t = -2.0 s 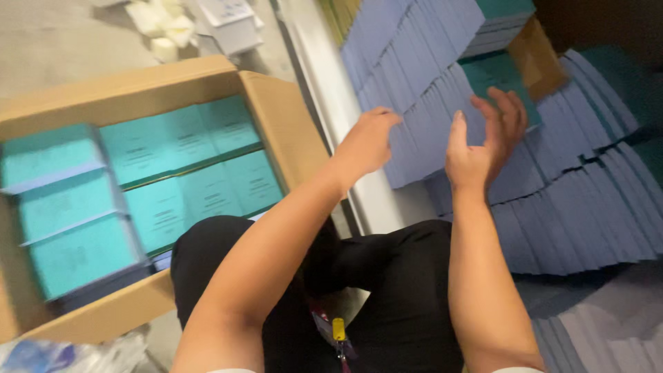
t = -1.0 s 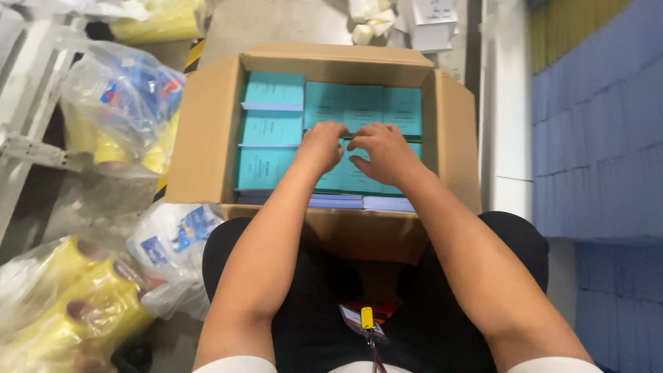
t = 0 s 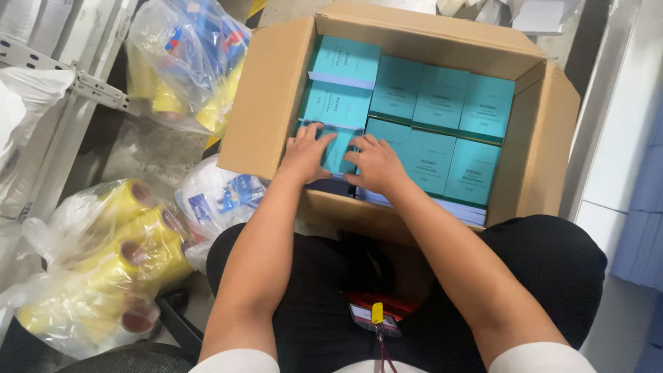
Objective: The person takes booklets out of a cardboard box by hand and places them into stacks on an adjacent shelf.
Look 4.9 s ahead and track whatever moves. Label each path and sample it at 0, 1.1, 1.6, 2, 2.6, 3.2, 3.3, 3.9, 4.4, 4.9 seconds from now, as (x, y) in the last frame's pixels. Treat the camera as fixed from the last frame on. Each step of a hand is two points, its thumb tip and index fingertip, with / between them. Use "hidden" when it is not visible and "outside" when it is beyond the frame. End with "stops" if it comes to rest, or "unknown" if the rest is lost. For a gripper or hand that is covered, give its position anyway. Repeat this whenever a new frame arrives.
teal booklet bundle: (336, 153) (473, 157) (617, 187) outside outside outside outside outside outside outside
left hand: (326, 179)/(334, 136) (447, 152)/(450, 139) (553, 171)/(562, 161) outside outside outside outside outside outside outside
right hand: (349, 179)/(347, 161) (483, 159)/(484, 146) (629, 200)/(646, 181) outside outside outside outside outside outside outside

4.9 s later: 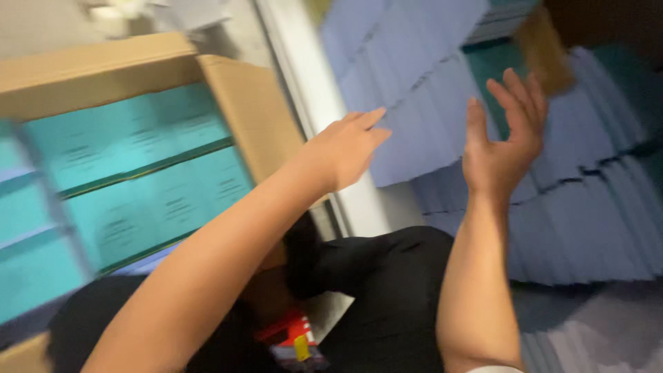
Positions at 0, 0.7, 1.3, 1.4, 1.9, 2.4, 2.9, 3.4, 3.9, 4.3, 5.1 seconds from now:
teal booklet bundle: (21, 210) (21, 210) (21, 210) (21, 210) (21, 210) outside outside (89, 188) (202, 152) (272, 139) (445, 88)
left hand: (364, 152)/(386, 131) (101, 235)/(128, 196) (53, 285)/(42, 258) (55, 285)/(44, 255) (15, 256)/outside (2, 241)/outside outside (55, 195)/(70, 183) (176, 144)/(188, 141) (249, 135)/(251, 120) (407, 97)/(432, 80)
right hand: (472, 109)/(485, 91) (180, 230)/(162, 201) (116, 255)/(95, 233) (108, 252)/(91, 239) (33, 232)/(27, 220) (12, 227)/outside outside (78, 204)/(71, 189) (207, 164)/(187, 139) (268, 143)/(261, 121) (463, 125)/(465, 119)

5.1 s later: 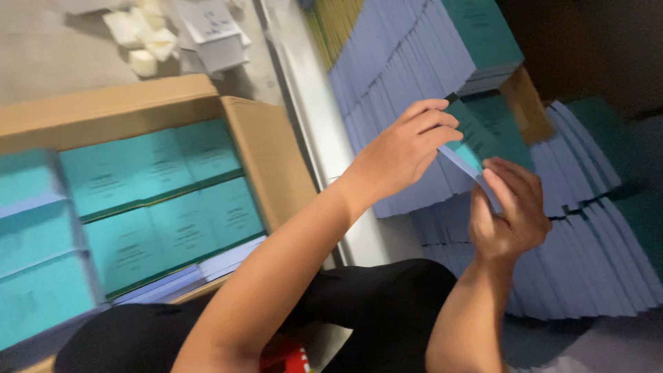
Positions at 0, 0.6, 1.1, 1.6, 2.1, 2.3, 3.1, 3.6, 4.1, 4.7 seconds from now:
teal booklet bundle: (471, 148) (467, 134) (460, 122) (469, 122) (478, 141) stops
teal booklet bundle: (43, 295) (43, 295) (43, 295) (43, 295) (43, 295) (43, 295) (43, 295) (43, 295) (43, 295) (38, 282)
left hand: (432, 149)/(455, 136) (439, 148)/(463, 133) (420, 155)/(439, 112) (415, 168)/(447, 122) (382, 195)/(416, 163) (312, 191)/(340, 170) (98, 221)/(112, 195) (43, 270)/(49, 240) (65, 301)/(57, 258) (68, 305)/(57, 264)
right hand: (481, 175)/(486, 171) (463, 173)/(470, 166) (460, 162)/(472, 150) (463, 153)/(472, 144) (465, 151)/(483, 140) (470, 149)/(483, 141) (191, 215)/(188, 203) (117, 274)/(106, 264) (92, 296)/(71, 280) (93, 287)/(79, 275)

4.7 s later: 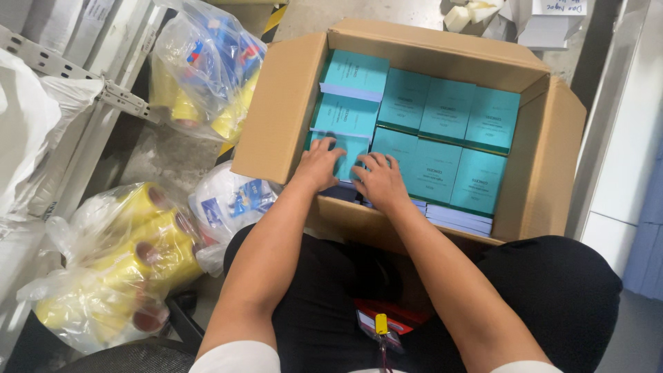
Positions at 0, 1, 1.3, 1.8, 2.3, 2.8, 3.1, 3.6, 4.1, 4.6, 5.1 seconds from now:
teal booklet bundle: (345, 159) (366, 156) (407, 156) (570, 175) outside outside outside outside outside outside outside
left hand: (333, 184)/(343, 153) (350, 156)/(352, 146) (389, 154)/(391, 142) (504, 163)/(520, 148) outside outside outside outside outside outside (529, 177)/(577, 168)
right hand: (356, 183)/(355, 169) (386, 155)/(392, 145) (406, 162)/(413, 147) (539, 170)/(546, 147) outside outside outside outside outside outside (636, 192)/(660, 191)

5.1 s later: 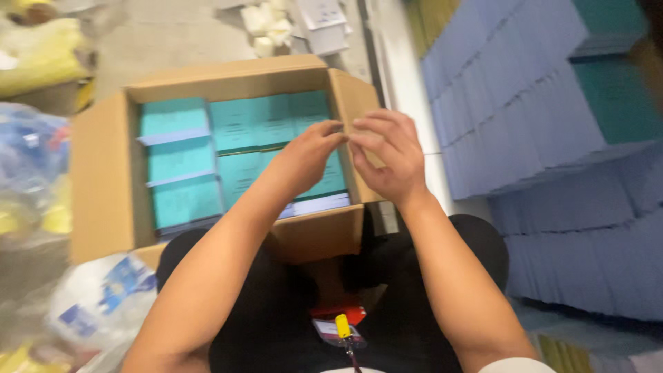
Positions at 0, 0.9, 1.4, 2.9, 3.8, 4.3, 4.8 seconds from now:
teal booklet bundle: (180, 161) (180, 161) (178, 153) (196, 158) (352, 116) (542, 130) (639, 102)
left hand: (321, 152)/(345, 134) (192, 183)/(189, 164) (184, 186)/(182, 165) (189, 169)/(187, 160) (325, 126)/(327, 110) (484, 124)/(506, 107) (588, 99)/(618, 85)
right hand: (357, 138)/(358, 133) (221, 186)/(222, 184) (212, 177)/(210, 166) (216, 166)/(218, 157) (365, 118)/(364, 99) (547, 149)/(564, 137) (629, 149)/(652, 146)

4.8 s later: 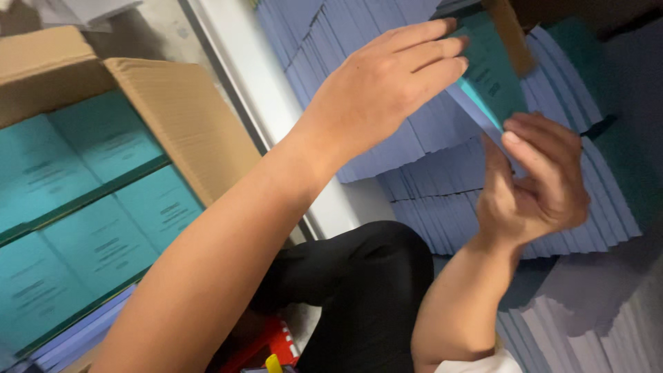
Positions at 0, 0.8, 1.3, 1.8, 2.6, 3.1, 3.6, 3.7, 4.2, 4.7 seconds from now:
teal booklet bundle: (487, 88) (469, 59) (470, 50) (471, 52) (450, 88) hidden hidden hidden hidden hidden
left hand: (429, 80)/(458, 57) (423, 61)/(438, 28) (398, 79)/(428, 32) (408, 125)/(424, 56) (215, 170)/(223, 121) outside outside outside outside outside
right hand: (480, 136)/(504, 139) (459, 106)/(473, 103) (468, 98)/(472, 92) (464, 95)/(470, 90) (313, 120)/(318, 107) outside outside outside outside outside

